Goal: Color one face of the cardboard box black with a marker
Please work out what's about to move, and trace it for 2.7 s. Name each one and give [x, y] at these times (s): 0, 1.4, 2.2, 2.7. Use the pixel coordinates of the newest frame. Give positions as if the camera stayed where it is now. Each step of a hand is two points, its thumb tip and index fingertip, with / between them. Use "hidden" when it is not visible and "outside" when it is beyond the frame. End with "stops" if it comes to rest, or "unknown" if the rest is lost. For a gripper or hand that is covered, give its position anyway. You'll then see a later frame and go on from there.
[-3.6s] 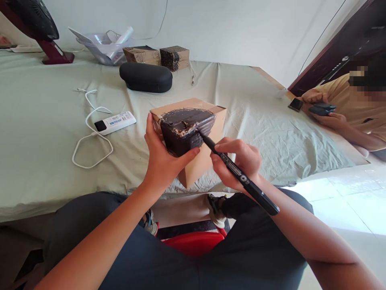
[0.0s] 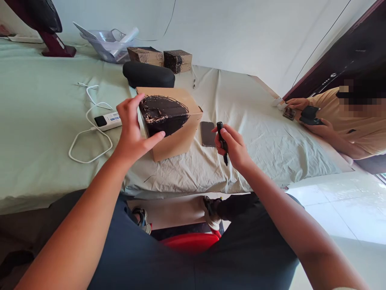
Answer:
cardboard box with black-colored corner: [169, 121] [161, 120] stops
black marker: [223, 143] [287, 121] [223, 130] [203, 135]
black marker cap: hidden [204, 152] [186, 145] [197, 131]
left hand: [168, 141]/[143, 96] [204, 157]/[195, 156] [197, 152]/[186, 146] [170, 131]/[144, 110]

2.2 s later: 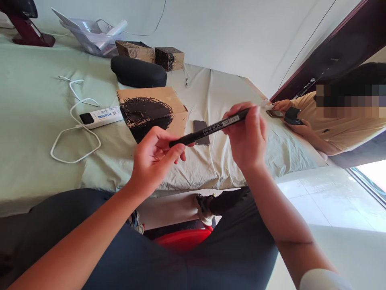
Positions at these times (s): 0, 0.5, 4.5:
cardboard box with black-colored corner: [153, 115] [153, 115] [159, 130]
black marker: [214, 128] [196, 134] hidden
black marker cap: [179, 143] [189, 129] hidden
black smartphone: [201, 132] [201, 132] [202, 104]
left hand: [189, 149]/[179, 143] [163, 129]/[137, 107] [135, 105]/[123, 91]
right hand: [259, 99]/[238, 119] [198, 137]/[198, 137] [216, 101]/[184, 110]

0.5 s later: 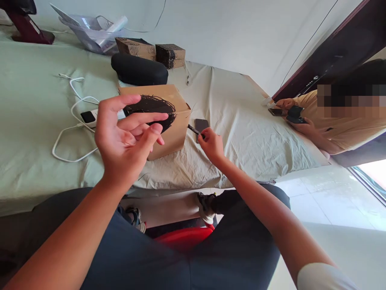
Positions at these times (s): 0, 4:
cardboard box with black-colored corner: [157, 119] [161, 129]
black smartphone: [202, 127] [205, 102]
left hand: [166, 128]/[141, 106] [137, 104]/[124, 89]
right hand: [199, 136]/[200, 136] [220, 99]/[187, 108]

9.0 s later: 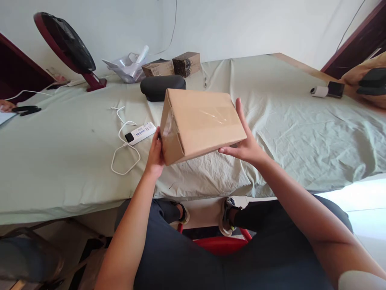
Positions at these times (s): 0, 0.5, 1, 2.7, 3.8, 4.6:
cardboard box with black-colored corner: [201, 126] [186, 139] [197, 149] [188, 144] [183, 143] [169, 139]
black marker: hidden hidden hidden hidden [222, 143] [214, 136]
right hand: [217, 153]/[229, 99] [210, 161]/[211, 121] [233, 137]/[211, 124] [214, 161]/[204, 140] [221, 144]/[218, 144] [210, 128]/[207, 134]

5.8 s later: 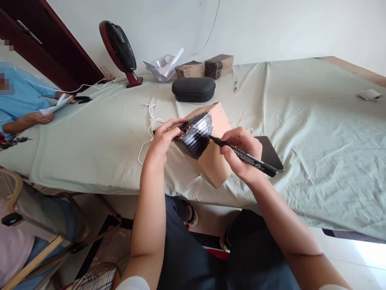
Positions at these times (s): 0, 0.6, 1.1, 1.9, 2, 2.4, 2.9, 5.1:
cardboard box with black-colored corner: [206, 144] [210, 138] [195, 133] [211, 138] [212, 138] [213, 144] [207, 143] [186, 125]
black marker: [243, 156] [224, 187] [213, 186] [255, 154] [253, 157] [269, 146] [260, 177] [240, 153]
black marker cap: hidden hidden [230, 148] hidden hidden hidden hidden [209, 144]
left hand: [181, 131]/[186, 122] [188, 133]/[191, 120] [197, 138]/[189, 124] [216, 162]/[206, 132] [213, 164]/[206, 132] [207, 167]/[205, 133] [200, 161]/[198, 129] [211, 136]/[207, 140]
right hand: [221, 143]/[222, 143] [206, 171]/[204, 174] [201, 169]/[198, 175] [223, 148]/[226, 157] [221, 149]/[224, 158] [237, 137]/[242, 146] [241, 158]/[238, 164] [226, 151]/[225, 144]

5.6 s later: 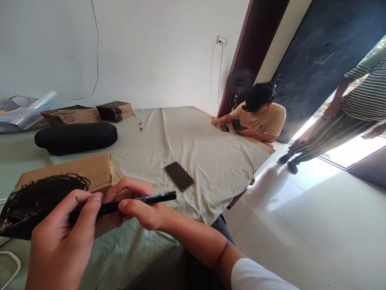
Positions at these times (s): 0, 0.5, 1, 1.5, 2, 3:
cardboard box with black-colored corner: [63, 189] [63, 189] [63, 189] [63, 189] [76, 192] [90, 196]
black marker: [133, 203] [125, 209] [124, 213] [129, 205] [150, 187] [144, 193]
black marker cap: [88, 211] [71, 218] [75, 220] [86, 213] [144, 178] [142, 182]
black smartphone: [179, 176] [179, 176] [179, 176] [179, 176] [179, 176] [165, 177]
right hand: [109, 210]/[107, 204] [105, 215]/[102, 208] [94, 231]/[103, 211] [106, 206]/[110, 210] [146, 186]/[139, 180] [163, 164]/[162, 166]

